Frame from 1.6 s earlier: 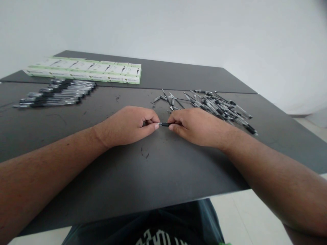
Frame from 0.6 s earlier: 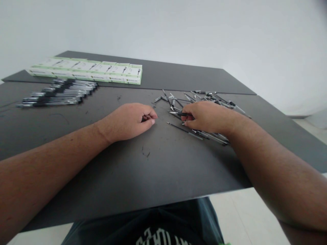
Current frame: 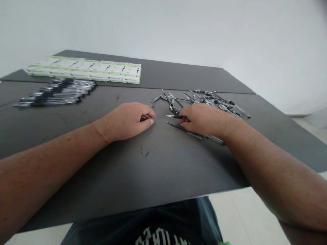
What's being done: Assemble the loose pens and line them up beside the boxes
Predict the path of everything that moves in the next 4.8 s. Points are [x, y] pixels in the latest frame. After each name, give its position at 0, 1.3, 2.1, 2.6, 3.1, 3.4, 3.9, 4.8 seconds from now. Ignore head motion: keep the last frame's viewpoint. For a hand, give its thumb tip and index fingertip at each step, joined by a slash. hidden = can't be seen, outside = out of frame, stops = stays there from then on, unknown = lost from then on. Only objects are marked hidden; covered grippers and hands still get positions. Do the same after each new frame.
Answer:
clear pen with black grip: [178, 117] [174, 114] [172, 113] [173, 113] [174, 112] [173, 113] [174, 116] [170, 122]
thin ink refill: [184, 131] [176, 127] [181, 136] stops
left hand: [151, 121]/[153, 119] [151, 122]/[153, 121] [155, 128]/[166, 126] [154, 130]/[162, 130] [160, 127]/[165, 126] [156, 125]/[159, 127] [150, 124]/[153, 123] [153, 123]/[155, 122]
right hand: [185, 123]/[185, 125] [177, 120]/[175, 121] [174, 119]/[166, 118] [176, 120]/[172, 121] [175, 119]/[172, 118] [176, 120]/[171, 119] [175, 123]/[173, 122] [176, 124]/[173, 127]

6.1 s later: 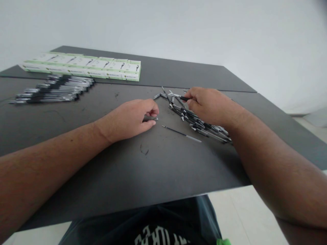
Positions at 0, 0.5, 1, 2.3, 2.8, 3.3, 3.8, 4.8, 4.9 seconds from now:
clear pen with black grip: [184, 99] [193, 109] [192, 111] [202, 125] [207, 84] [183, 101] [181, 104] [175, 106] [174, 107]
clear pen cap with black clip: [148, 118] [146, 117] [145, 116] hidden hidden hidden [158, 115] [158, 103] [160, 105]
left hand: [152, 122]/[154, 117] [150, 119]/[153, 116] [150, 119]/[152, 115] [150, 118]/[153, 115] [150, 118]/[152, 115] [158, 118]/[166, 104] [161, 118]/[165, 115] [152, 104]/[152, 103] [153, 105]/[153, 104]
right hand: [189, 102]/[184, 102] [194, 116]/[195, 117] [192, 118]/[196, 120] [202, 133]/[205, 135] [198, 99]/[197, 99] [175, 109]/[177, 112] [167, 119]/[170, 115] [177, 108]/[172, 110] [177, 109]/[171, 111]

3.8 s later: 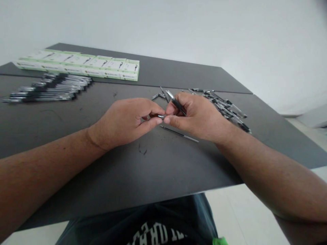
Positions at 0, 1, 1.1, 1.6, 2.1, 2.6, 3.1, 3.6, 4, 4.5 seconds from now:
clear pen with black grip: [178, 105] [172, 107] [171, 108] [167, 112] [166, 113] [166, 113] [164, 115] [161, 113] stops
clear pen cap with black clip: [156, 116] [156, 104] [157, 106] [159, 111] [158, 113] [159, 113] [158, 115] [151, 111] [149, 113] [148, 112]
left hand: [159, 118]/[162, 116] [150, 104]/[150, 103] [151, 106]/[151, 105] [154, 112]/[154, 111] [155, 114]/[153, 113] [154, 115]/[154, 114] [154, 117]/[157, 114] stops
right hand: [164, 120]/[167, 116] [175, 109]/[170, 111] [174, 110]/[169, 111] [170, 113]/[165, 113] [170, 114]/[164, 115] stops

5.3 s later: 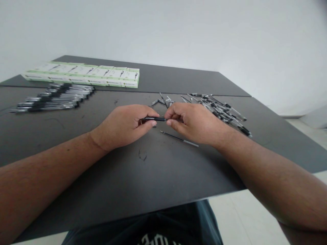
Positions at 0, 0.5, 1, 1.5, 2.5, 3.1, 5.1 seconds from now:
clear pen with black grip: [158, 119] [158, 120] [157, 119] [158, 118] [111, 112] [102, 111] [34, 117]
left hand: [153, 121]/[157, 117] [154, 121]/[158, 117] [153, 121]/[157, 117] [152, 118]/[155, 116] [105, 111]/[105, 113] [110, 114]/[110, 112] unknown

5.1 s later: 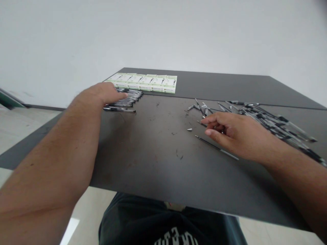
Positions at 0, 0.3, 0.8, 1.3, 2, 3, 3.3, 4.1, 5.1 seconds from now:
clear pen with black grip: [120, 110] [124, 112] [118, 112] [118, 110] [121, 107] [112, 108] [112, 108] hidden hidden
right hand: [207, 131]/[201, 125] [206, 130]/[201, 125] [206, 132]/[201, 127] [206, 133]/[201, 128] [208, 131]/[202, 127] [234, 116]/[229, 114] [241, 115]/[236, 114] [245, 118]/[241, 119] [243, 122]/[243, 125]

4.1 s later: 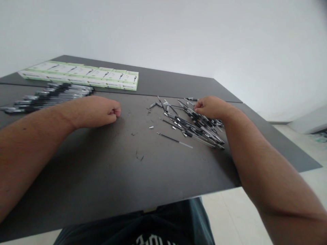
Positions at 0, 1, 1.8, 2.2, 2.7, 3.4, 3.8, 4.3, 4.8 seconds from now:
clear pen barrel with black grip: hidden hidden hidden [194, 114] [203, 94] [214, 75] [195, 93] [165, 128] [169, 122]
right hand: [197, 112]/[195, 114] [196, 116]/[197, 119] [194, 116]/[197, 119] [194, 117]/[197, 120] [204, 99]/[204, 102] [212, 77]/[211, 78] [195, 95]/[193, 96] [165, 134]/[164, 130] [169, 127]/[165, 125]

